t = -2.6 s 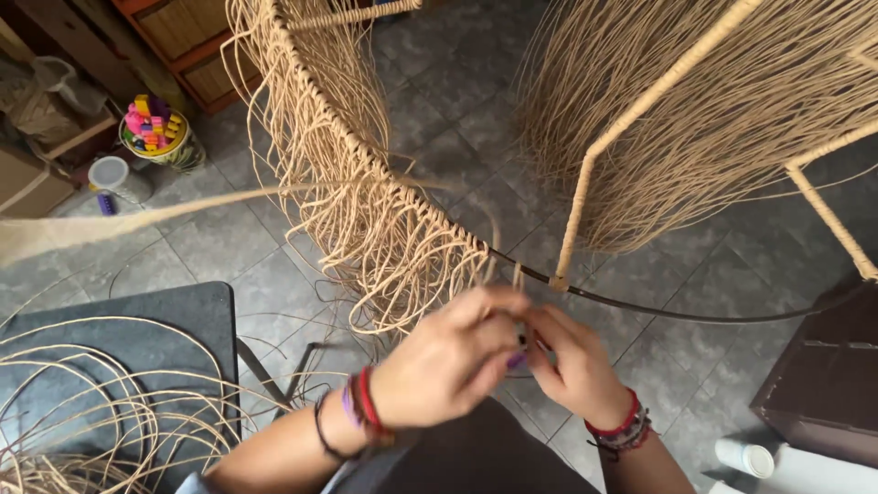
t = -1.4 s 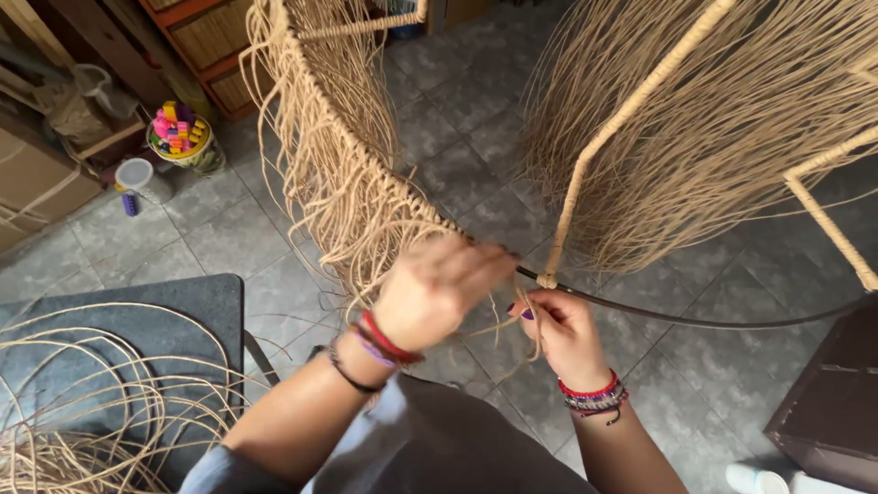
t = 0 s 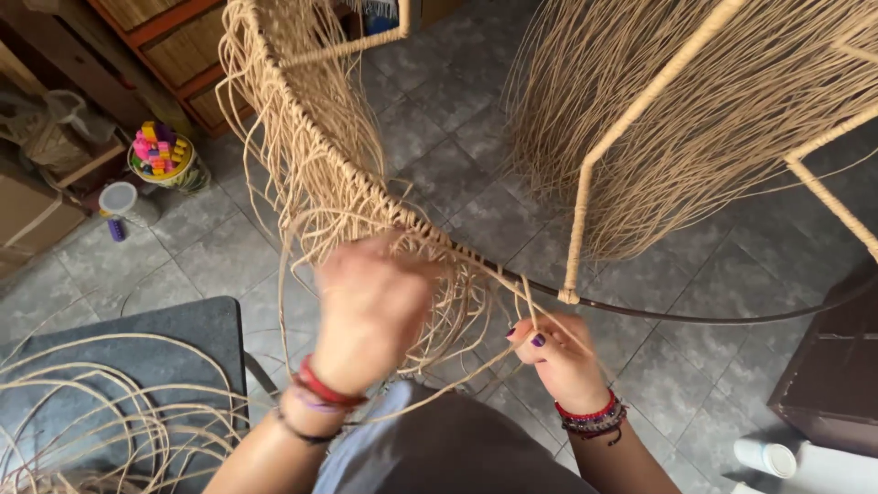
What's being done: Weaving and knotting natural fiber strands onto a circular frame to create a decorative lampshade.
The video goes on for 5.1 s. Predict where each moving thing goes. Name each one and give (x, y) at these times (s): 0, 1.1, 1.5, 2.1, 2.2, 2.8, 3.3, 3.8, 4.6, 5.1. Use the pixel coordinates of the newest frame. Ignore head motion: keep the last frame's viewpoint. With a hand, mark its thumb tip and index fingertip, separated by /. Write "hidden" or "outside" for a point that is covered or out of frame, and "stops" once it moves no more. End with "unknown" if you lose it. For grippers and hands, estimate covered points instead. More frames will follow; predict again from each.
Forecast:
fringed circular lampshade frame: (587, 163) (587, 163) (587, 163) (587, 163) (587, 163) (562, 182) (536, 192) (574, 160) outside outside
long tan fiber strand: (525, 302) (500, 325) (503, 298) (520, 300) (519, 295) (472, 328) (443, 326) (495, 277) hidden hidden
left hand: (431, 279)/(451, 274) (493, 331)/(521, 314) (489, 192)/(475, 255) (466, 146)/(466, 205) (463, 172)/(467, 230) (432, 350)/(427, 389) (419, 377)/(422, 390) (511, 292)/(536, 267) outside outside
right hand: (533, 334)/(513, 335) (507, 329)/(509, 332) (516, 338)/(506, 335) (524, 356)/(503, 365) (522, 357)/(501, 366) (524, 326)/(521, 295) (486, 298)/(524, 316) (526, 262)/(532, 250) outside outside

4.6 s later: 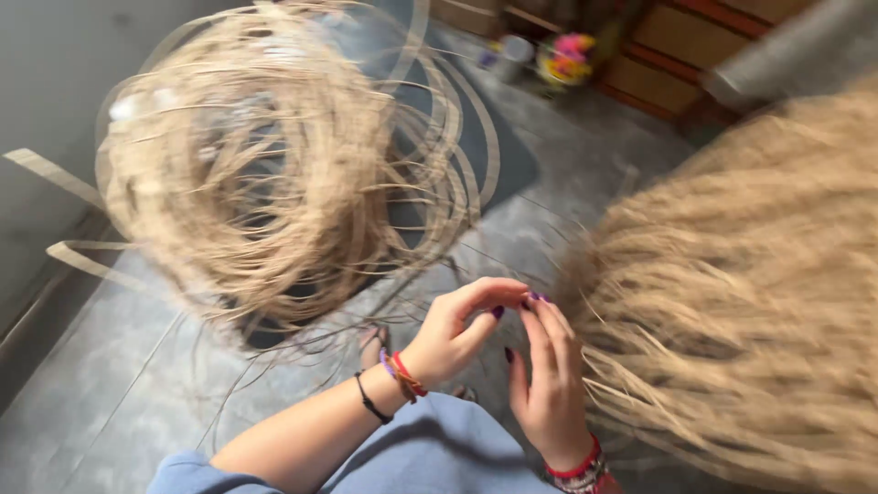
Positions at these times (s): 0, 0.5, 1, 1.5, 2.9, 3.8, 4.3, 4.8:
long tan fiber strand: hidden hidden (333, 167) (359, 182) (459, 207) (544, 336) (639, 490) outside
left hand: (491, 320)/(524, 291) (283, 230)/(298, 202) (329, 227)/(344, 215) (285, 123)/(303, 115) (443, 169)/(446, 174) (557, 251)/(549, 291) (650, 393)/(652, 417) outside
right hand: (517, 352)/(523, 310) (326, 201)/(321, 172) (326, 173)/(329, 157) (413, 213)/(398, 207) (489, 245)/(482, 229) (542, 382)/(515, 389) outside outside

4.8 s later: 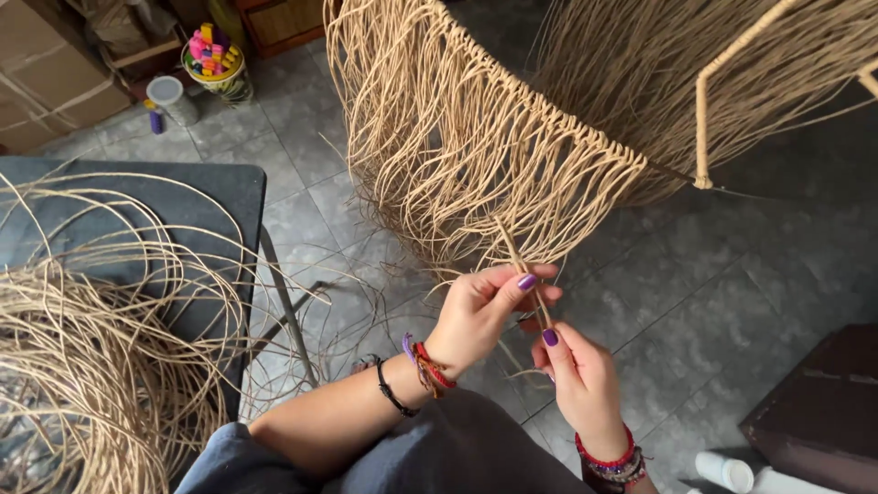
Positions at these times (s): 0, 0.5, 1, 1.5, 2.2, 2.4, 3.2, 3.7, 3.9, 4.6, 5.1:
long tan fiber strand: (539, 305) (530, 305) (549, 288) (571, 323) (570, 319) (575, 338) (577, 312) (550, 286) (563, 286) (650, 272) (656, 172)
left hand: (527, 281)/(552, 272) (506, 293)/(482, 306) (437, 232)/(434, 235) (501, 303)/(522, 306) (505, 307)/(508, 292) (563, 348)/(567, 332) (506, 285)/(504, 284) (481, 242)/(474, 245) (495, 234)/(494, 240) (592, 277)/(597, 248) (652, 245)/(653, 189)
right hand: (549, 333)/(538, 360) (557, 326)/(543, 320) (658, 371)/(645, 363) (621, 364)/(610, 354) (631, 354)/(624, 359) (590, 346)/(594, 356) (642, 348)/(637, 359) (616, 348)/(620, 359) (635, 353)/(623, 344) (742, 271)/(716, 259) (688, 168)/(683, 166)

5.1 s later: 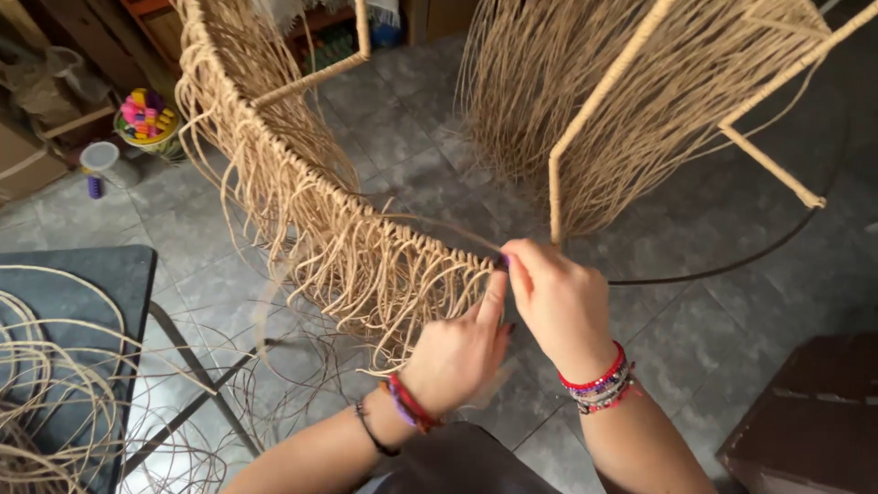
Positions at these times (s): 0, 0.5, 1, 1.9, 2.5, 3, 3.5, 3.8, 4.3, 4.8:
long tan fiber strand: (494, 257) (511, 304) (526, 312) (519, 301) (498, 303) (503, 291) (463, 285) (471, 285) (484, 303) (499, 307)
left hand: (505, 330)/(497, 272) (505, 334)/(509, 355) (513, 291)/(502, 294) (458, 340)/(480, 337) (392, 276)/(417, 264) (379, 265)/(396, 261) (293, 264)/(290, 256) (407, 288)/(436, 281) (346, 280)/(369, 276) (343, 298)/(341, 258)
right hand: (517, 255)/(512, 253) (520, 334)/(513, 311) (524, 329)/(527, 319) (530, 311)/(518, 322) (510, 307)/(500, 310) (523, 304)/(511, 314) (476, 304)/(456, 299) (485, 309)/(464, 311) (498, 327)/(478, 327) (508, 335)/(484, 332)

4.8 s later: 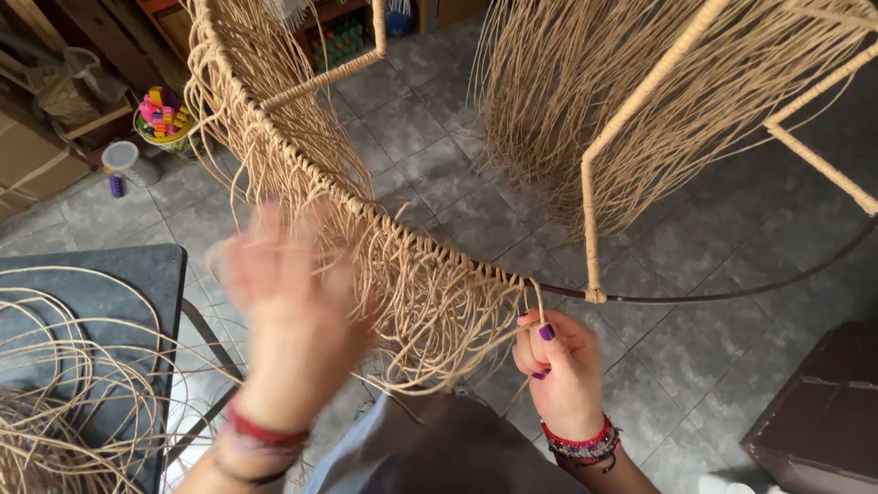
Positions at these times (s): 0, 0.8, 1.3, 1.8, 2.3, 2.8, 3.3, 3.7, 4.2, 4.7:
fringed circular lampshade frame: (587, 158) (587, 158) (587, 158) (537, 181) (548, 153) (601, 200) stops
long tan fiber strand: (534, 299) (515, 289) (510, 327) (466, 334) (463, 302) hidden hidden hidden hidden hidden
left hand: (378, 293)/(376, 253) (509, 225)/(499, 235) (481, 369)/(504, 344) (441, 357)/(440, 390) (462, 332)/(488, 290) (331, 408)/(337, 383) outside outside (5, 476)/(6, 450) outside
right hand: (544, 328)/(519, 324) (525, 324)/(509, 320) (510, 361)/(497, 355) (502, 297)/(509, 299) (503, 268)/(506, 254) (353, 413)/(328, 395) outside (32, 449)/outside outside outside

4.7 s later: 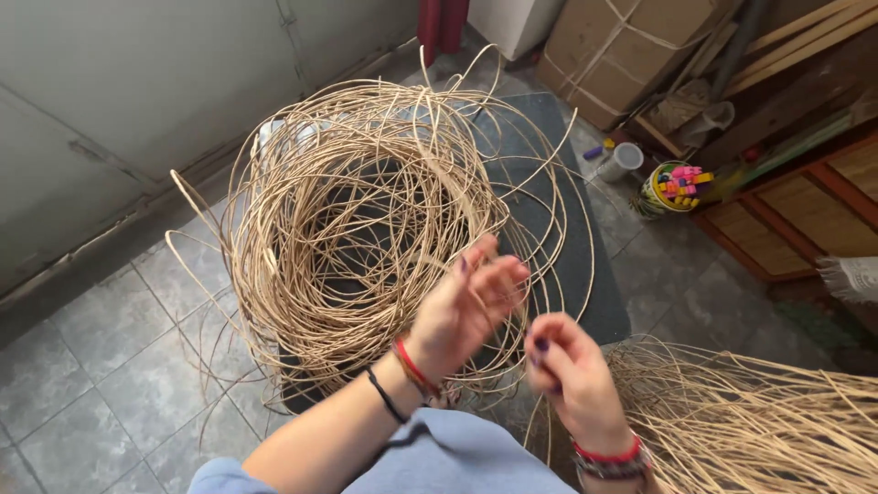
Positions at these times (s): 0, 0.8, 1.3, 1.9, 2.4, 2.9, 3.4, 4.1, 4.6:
long tan fiber strand: (510, 295) (527, 336) (524, 433) outside outside outside outside outside outside
left hand: (465, 261)/(493, 248) (475, 252)/(488, 246) (488, 352)/(492, 373) outside outside outside outside outside outside
right hand: (535, 344)/(533, 339) (567, 410)/(554, 390) outside/(534, 489) outside outside outside outside outside outside

